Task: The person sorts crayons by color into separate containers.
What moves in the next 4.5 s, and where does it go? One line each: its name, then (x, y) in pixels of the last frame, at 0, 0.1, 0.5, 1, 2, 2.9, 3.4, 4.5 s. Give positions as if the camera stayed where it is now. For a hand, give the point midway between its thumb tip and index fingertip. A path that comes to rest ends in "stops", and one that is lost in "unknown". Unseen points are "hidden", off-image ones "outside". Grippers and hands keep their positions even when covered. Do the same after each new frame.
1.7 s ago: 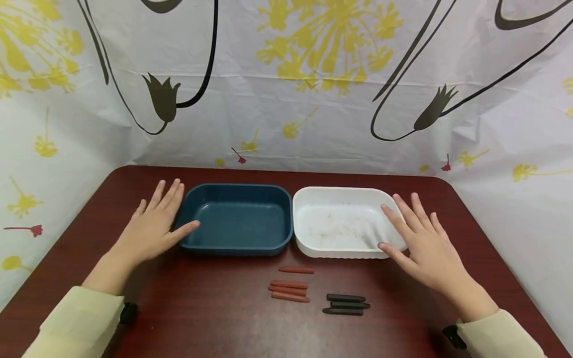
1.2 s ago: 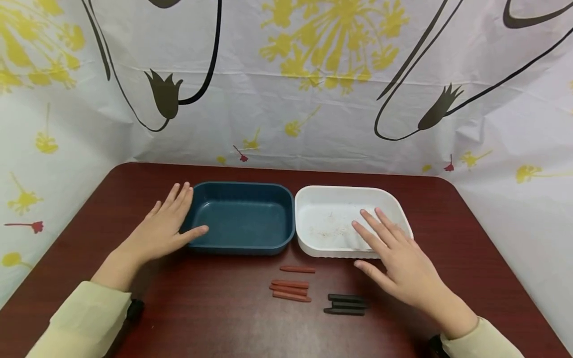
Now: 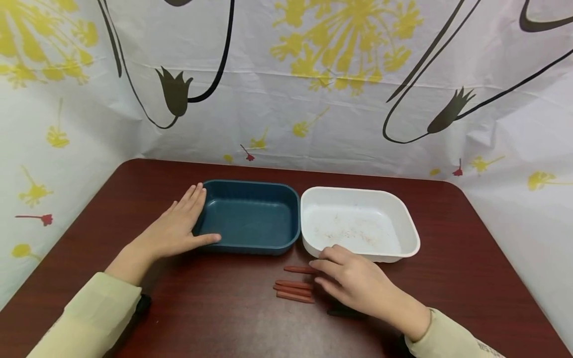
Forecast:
red crayon: (300, 270) (300, 270) (296, 270) (298, 271) (288, 271) (268, 226) (257, 225) (258, 231)
right hand: (317, 273) (315, 275) (309, 275) (309, 273) (302, 275) (276, 229) (265, 224) (281, 208)

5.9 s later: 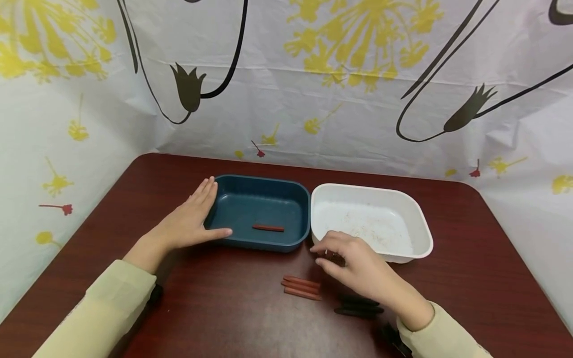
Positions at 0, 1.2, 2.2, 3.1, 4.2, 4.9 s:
red crayon: (302, 281) (297, 279) (280, 261) (266, 222) stops
right hand: (318, 258) (312, 280) (295, 264) (276, 225) stops

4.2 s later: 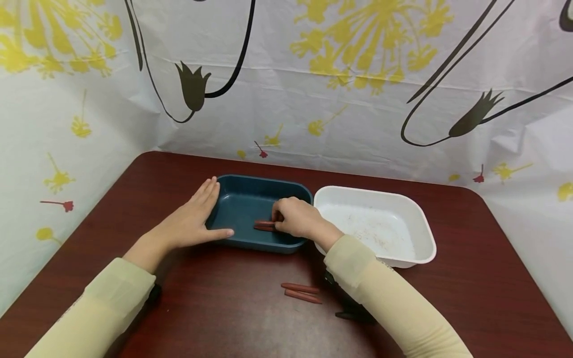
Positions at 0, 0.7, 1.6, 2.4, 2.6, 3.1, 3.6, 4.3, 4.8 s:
red crayon: (301, 288) (301, 288) (301, 288) (297, 288) (297, 289) (296, 288) (292, 282) (277, 262) (270, 231)
right hand: (279, 224) (278, 223) (310, 242) (307, 284) (308, 287) (310, 287) (305, 280) (289, 264) (281, 234)

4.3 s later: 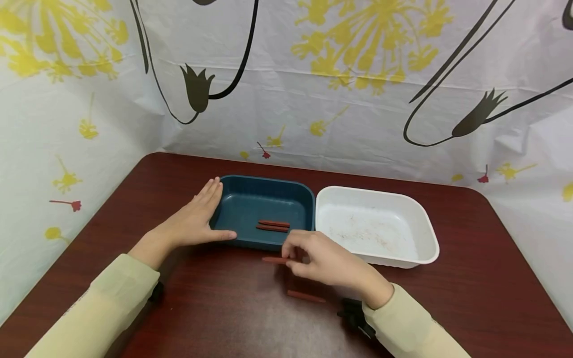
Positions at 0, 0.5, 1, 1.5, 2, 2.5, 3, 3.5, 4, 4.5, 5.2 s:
red crayon: (278, 261) (271, 229) (264, 215) (262, 214) (263, 222) (270, 221) stops
right hand: (290, 263) (282, 233) (275, 218) (273, 217) (275, 218) (279, 215) (284, 218) (292, 228) (299, 251) (301, 277) (306, 297)

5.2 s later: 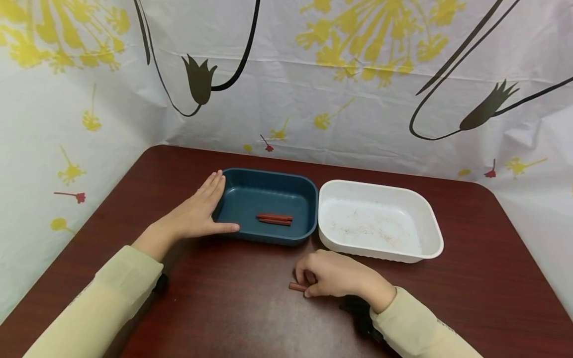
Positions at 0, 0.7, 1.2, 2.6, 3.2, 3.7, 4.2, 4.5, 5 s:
red crayon: (303, 288) (297, 289) (291, 280) (277, 230) (272, 218) (277, 227) stops
right hand: (308, 292) (306, 290) (297, 281) (282, 232) (279, 219) (282, 210) (304, 209) (321, 209) (358, 206)

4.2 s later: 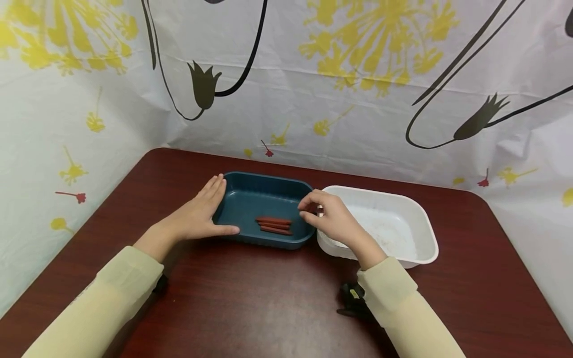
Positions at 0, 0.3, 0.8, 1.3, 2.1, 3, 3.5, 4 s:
right hand: (304, 213) (321, 212) (356, 210) (410, 204) (418, 227) (415, 232) stops

